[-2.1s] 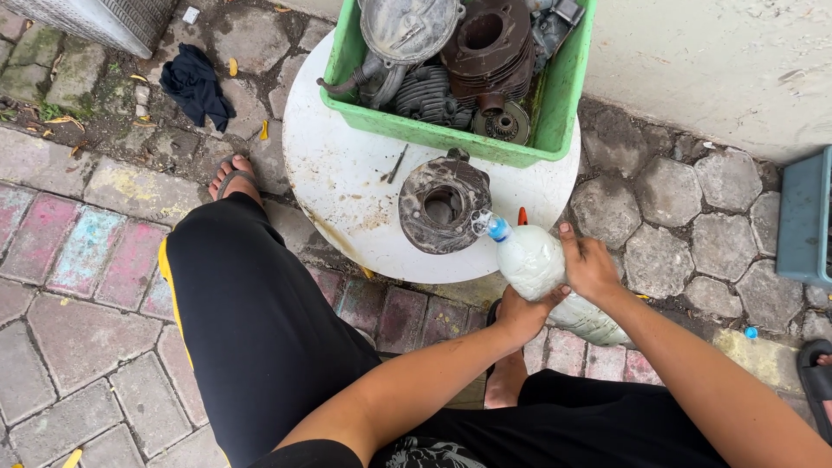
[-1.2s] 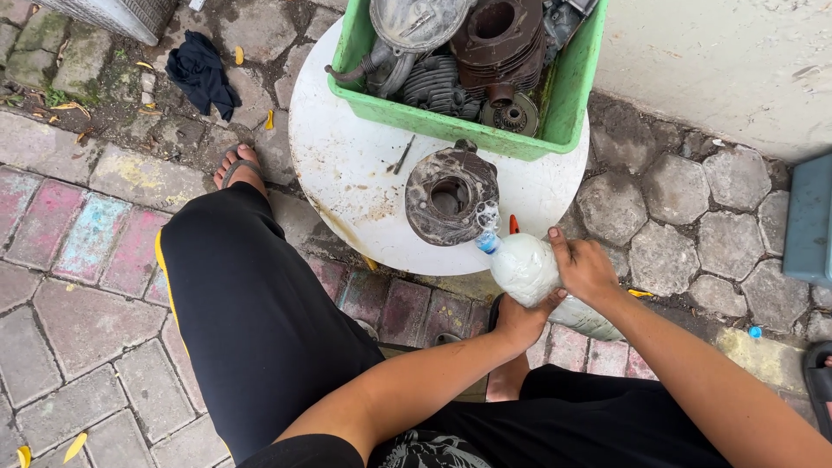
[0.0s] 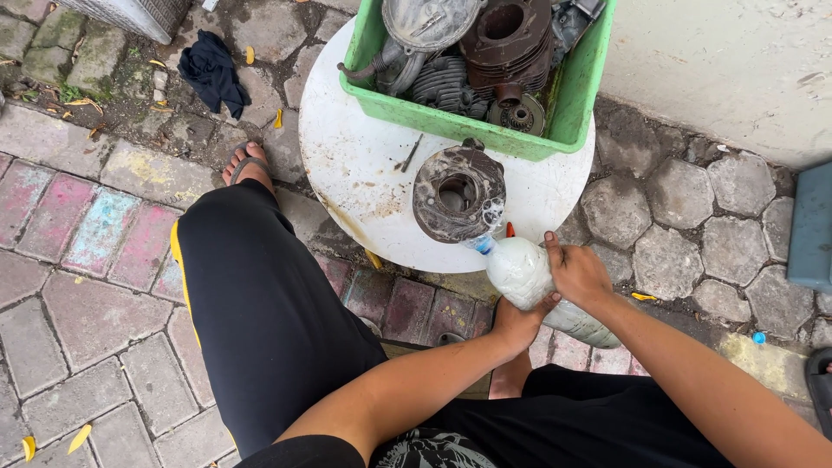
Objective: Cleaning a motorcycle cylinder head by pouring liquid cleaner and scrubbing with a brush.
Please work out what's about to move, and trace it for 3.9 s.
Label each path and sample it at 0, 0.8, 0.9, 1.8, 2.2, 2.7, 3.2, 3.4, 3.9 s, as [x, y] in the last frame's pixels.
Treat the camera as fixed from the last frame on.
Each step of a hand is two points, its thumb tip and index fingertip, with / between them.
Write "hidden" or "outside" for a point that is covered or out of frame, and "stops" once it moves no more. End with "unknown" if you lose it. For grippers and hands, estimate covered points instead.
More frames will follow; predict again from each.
plastic bottle with blue cap: [537, 281] [556, 254] [555, 247] [563, 222] [562, 232] [564, 252] [625, 221] [638, 228] [630, 230]
brush with orange-tipped handle: [510, 231] [533, 203] [535, 197] [541, 175] [539, 186] [545, 202] [620, 186] [615, 205] [612, 207]
left hand: [563, 294]/[544, 275] [579, 271]/[566, 255] [582, 265]/[570, 249] [588, 229]/[573, 229] [587, 245]/[569, 233] [590, 266]/[572, 245] [607, 240]/[590, 219] [616, 252]/[591, 219] [612, 245]/[581, 230]
right hand: [548, 236]/[557, 282] [573, 210]/[577, 252] [574, 204]/[577, 247] [579, 182]/[585, 223] [578, 190]/[584, 230] [583, 206]/[585, 245] [632, 216]/[650, 190] [650, 214]/[666, 204] [641, 216]/[656, 209]

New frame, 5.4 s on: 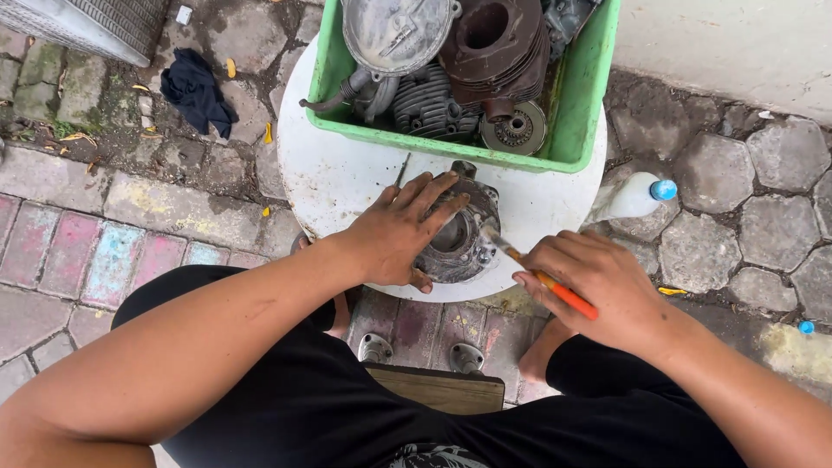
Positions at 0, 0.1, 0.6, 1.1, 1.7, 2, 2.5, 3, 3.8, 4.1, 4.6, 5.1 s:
brush with orange-tipped handle: [538, 274] [530, 298] [514, 295] [520, 282] [528, 293] [510, 320] [500, 337] [503, 340] [574, 221] [572, 216] [569, 211] [556, 247]
right hand: [523, 288]/[531, 282] [517, 306]/[526, 298] [508, 292]/[509, 296] [501, 293]/[508, 285] [515, 293]/[522, 294] [492, 335]/[507, 315] [488, 325]/[504, 335] [496, 337]/[503, 328] [565, 218]/[565, 229] [555, 208]/[554, 219] [550, 208]/[547, 222] [544, 254]/[544, 263]

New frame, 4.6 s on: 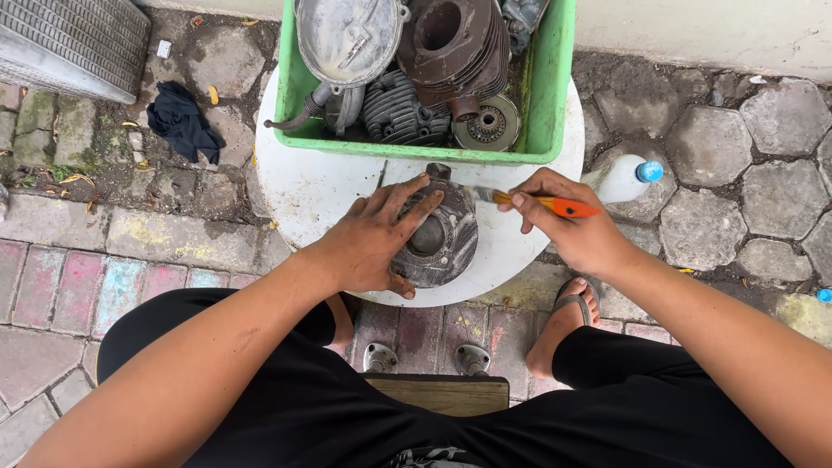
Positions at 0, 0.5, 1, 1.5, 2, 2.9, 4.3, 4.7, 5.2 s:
brush with orange-tipped handle: [533, 202] [526, 239] [509, 322] [518, 306] [526, 288] [517, 299] [511, 348] [560, 375] [551, 317]
round dark metal cylinder head: [432, 233] [431, 234] [428, 232] [432, 234] [431, 233] [429, 234] [420, 253] [420, 259] [416, 247]
left hand: [413, 300]/[436, 198] [415, 303]/[436, 201] [413, 302]/[433, 204] [415, 302]/[435, 204] [412, 302]/[435, 204] [411, 302]/[433, 204] [459, 313]/[472, 241] [456, 299]/[469, 239] [472, 240]/[431, 198]
right hand: [513, 201]/[513, 215] [514, 248]/[516, 257] [501, 327]/[506, 316] [506, 313]/[505, 305] [514, 293]/[519, 290] [505, 299]/[502, 295] [496, 352]/[502, 341] [544, 371]/[544, 365] [553, 308]/[544, 308]

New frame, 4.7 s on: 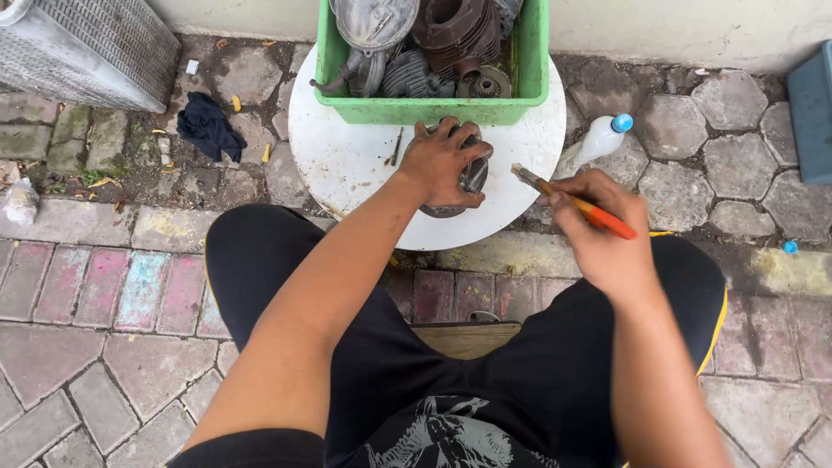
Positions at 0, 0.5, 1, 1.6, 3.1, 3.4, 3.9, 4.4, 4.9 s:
brush with orange-tipped handle: [572, 200] [558, 201] [536, 191] [522, 205] [529, 186] [526, 192] [533, 189] [483, 240] [482, 236]
round dark metal cylinder head: [446, 173] [443, 159] stops
left hand: [479, 200]/[485, 155] [490, 144]/[453, 120] [489, 134]/[450, 113] stops
right hand: [560, 199]/[559, 197] [559, 192]/[551, 195] [532, 190]/[522, 191] [525, 194]/[510, 194] [529, 170]/[511, 179] [527, 176]/[508, 187] [536, 171]/[514, 178] [484, 229]/[474, 225] [477, 227]/[472, 219]

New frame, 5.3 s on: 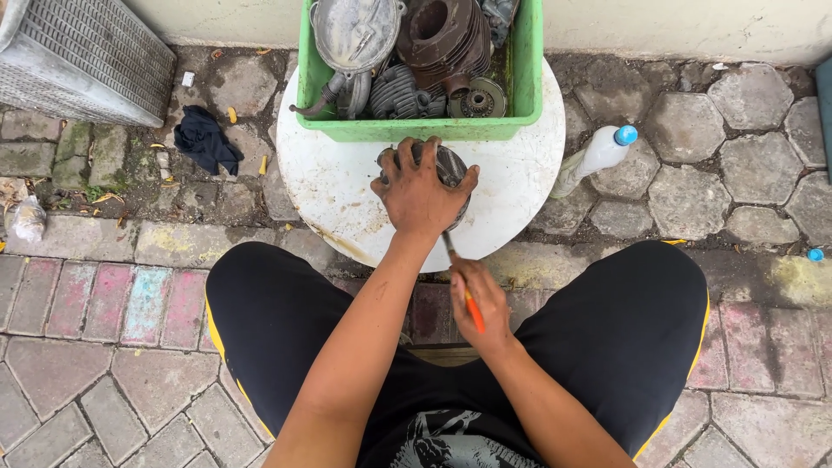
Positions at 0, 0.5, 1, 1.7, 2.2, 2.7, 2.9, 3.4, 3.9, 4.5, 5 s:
brush with orange-tipped handle: [463, 281] [460, 285] [456, 286] [456, 290] [458, 292] [457, 296] [465, 290] [474, 278] [471, 263] [466, 268] [442, 293]
round dark metal cylinder head: [426, 187] [424, 189] [422, 191] [423, 189] [423, 190] [423, 193] [425, 197] [424, 199] [407, 201] stops
left hand: [471, 170]/[434, 146] [471, 171]/[434, 147] [469, 171]/[433, 146] [470, 169]/[432, 145] [469, 171]/[433, 147] [471, 174]/[434, 148] [478, 191]/[445, 150] [472, 212]/[459, 175] [454, 181]/[419, 158] stops
right hand: [452, 277]/[446, 265] [458, 280]/[450, 271] [446, 282]/[442, 273] [453, 282]/[446, 273] [450, 286]/[445, 274] [448, 285]/[442, 273] [457, 281]/[452, 270] [468, 270]/[460, 268] [460, 265]/[453, 256] [454, 269]/[447, 263] [442, 282]/[433, 276]

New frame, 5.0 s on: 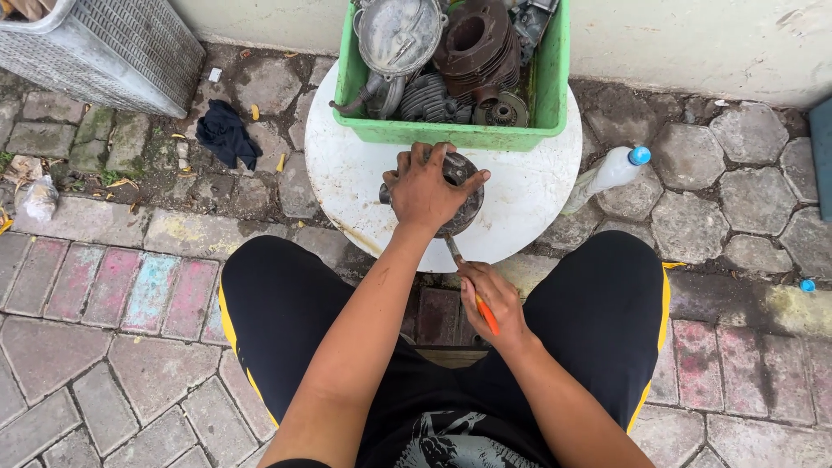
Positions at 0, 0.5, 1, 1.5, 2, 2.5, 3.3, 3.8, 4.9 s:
brush with orange-tipped handle: [471, 282] [478, 277] [485, 270] [492, 264] [479, 277] [484, 269] [469, 281] [459, 285] [535, 218]
right hand: [472, 272]/[464, 265] [470, 269]/[465, 254] [480, 262]/[475, 247] [486, 262]/[480, 244] [471, 269]/[466, 251] [477, 267]/[473, 247] [460, 274]/[456, 252] [449, 275]/[446, 256] [541, 202]/[521, 202]

